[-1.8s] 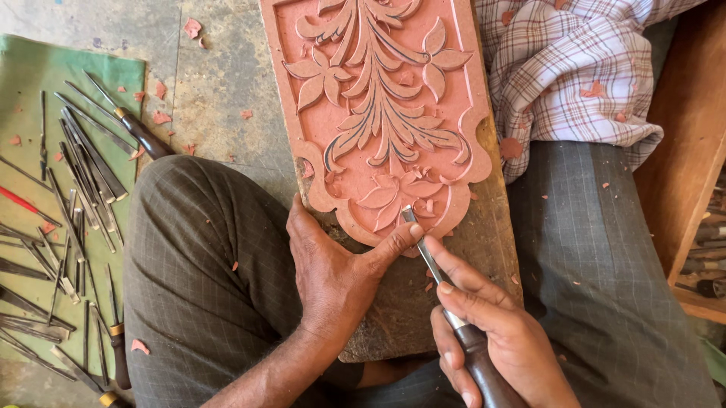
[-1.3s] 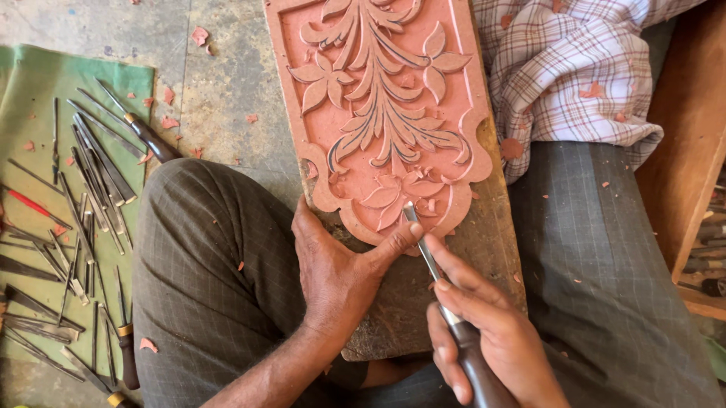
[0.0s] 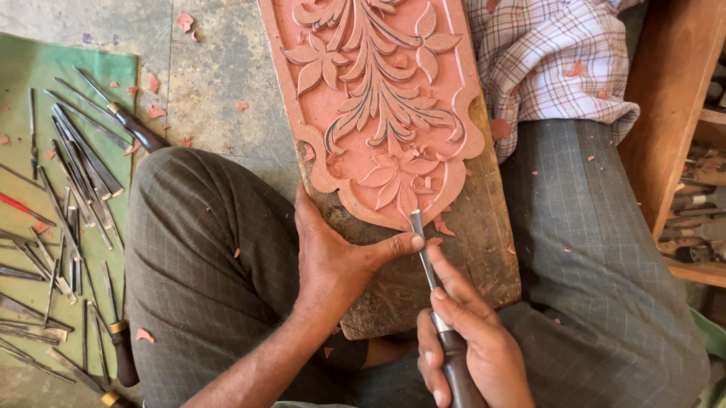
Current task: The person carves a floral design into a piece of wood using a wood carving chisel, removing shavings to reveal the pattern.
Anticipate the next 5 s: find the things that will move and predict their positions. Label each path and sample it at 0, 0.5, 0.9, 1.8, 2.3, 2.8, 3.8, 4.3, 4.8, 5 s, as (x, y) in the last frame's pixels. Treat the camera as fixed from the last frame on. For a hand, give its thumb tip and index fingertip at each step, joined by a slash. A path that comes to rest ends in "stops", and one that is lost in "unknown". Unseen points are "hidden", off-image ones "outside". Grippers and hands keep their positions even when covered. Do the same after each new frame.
carving chisel with dark wooden handle: (442, 322) (436, 325) (427, 306) (420, 299) (410, 309) (408, 301) (414, 298) stops
left hand: (417, 242)/(306, 175) (414, 240)/(309, 175) (407, 228)/(309, 175) (401, 217)/(316, 166) (398, 221)/(322, 168) (396, 215)/(316, 166) (397, 214)/(310, 169) stops
right hand: (441, 300)/(428, 250) (435, 299)/(422, 256) (430, 285)/(416, 237) (424, 275)/(412, 229) (414, 283)/(406, 235) (411, 275)/(407, 228) (415, 274)/(408, 224) (416, 266)/(408, 221) (416, 261)/(412, 222) (413, 263)/(407, 219)

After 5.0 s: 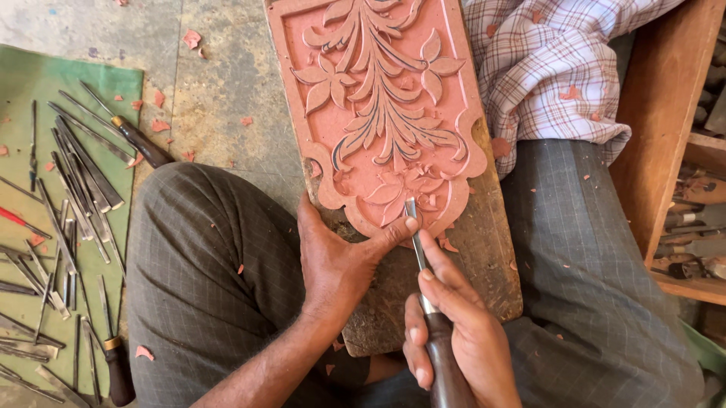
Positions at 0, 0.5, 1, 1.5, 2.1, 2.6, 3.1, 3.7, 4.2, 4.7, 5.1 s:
carving chisel with dark wooden handle: (430, 305) (464, 322) (445, 331) (428, 306) (426, 304) (425, 303) (440, 320) (429, 313) (427, 310) (444, 324) (439, 314)
left hand: (410, 220)/(319, 181) (416, 254)/(315, 182) (423, 246)/(327, 179) (413, 227)/(319, 181) (413, 225)/(321, 178) (413, 223)/(320, 180) (418, 239)/(327, 177) (415, 231)/(334, 177) (414, 229)/(330, 181) (422, 242)/(303, 184) (419, 241)/(304, 186)
right hand: (427, 273)/(418, 229) (466, 296)/(452, 238) (447, 309)/(426, 259) (433, 284)/(423, 240) (429, 279)/(421, 233) (427, 274)/(419, 230) (443, 298)/(427, 251) (431, 287)/(420, 241) (430, 285)/(419, 239) (447, 300)/(431, 248) (443, 291)/(426, 246)

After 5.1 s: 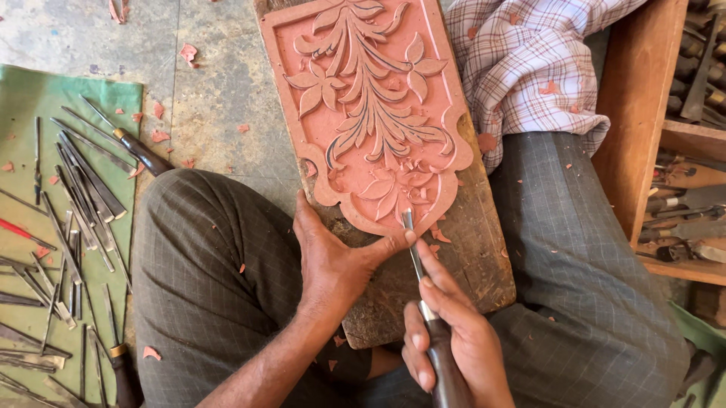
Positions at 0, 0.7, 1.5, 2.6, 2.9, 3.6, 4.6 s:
carving chisel with dark wooden handle: (430, 311) (426, 301) (428, 308) (432, 311) (434, 324) (434, 325) (426, 314)
left hand: (408, 241)/(297, 193) (404, 230)/(306, 188) (404, 232)/(306, 186) (406, 235)/(305, 186) (408, 243)/(306, 187) (408, 241)/(314, 181) (402, 234)/(317, 181)

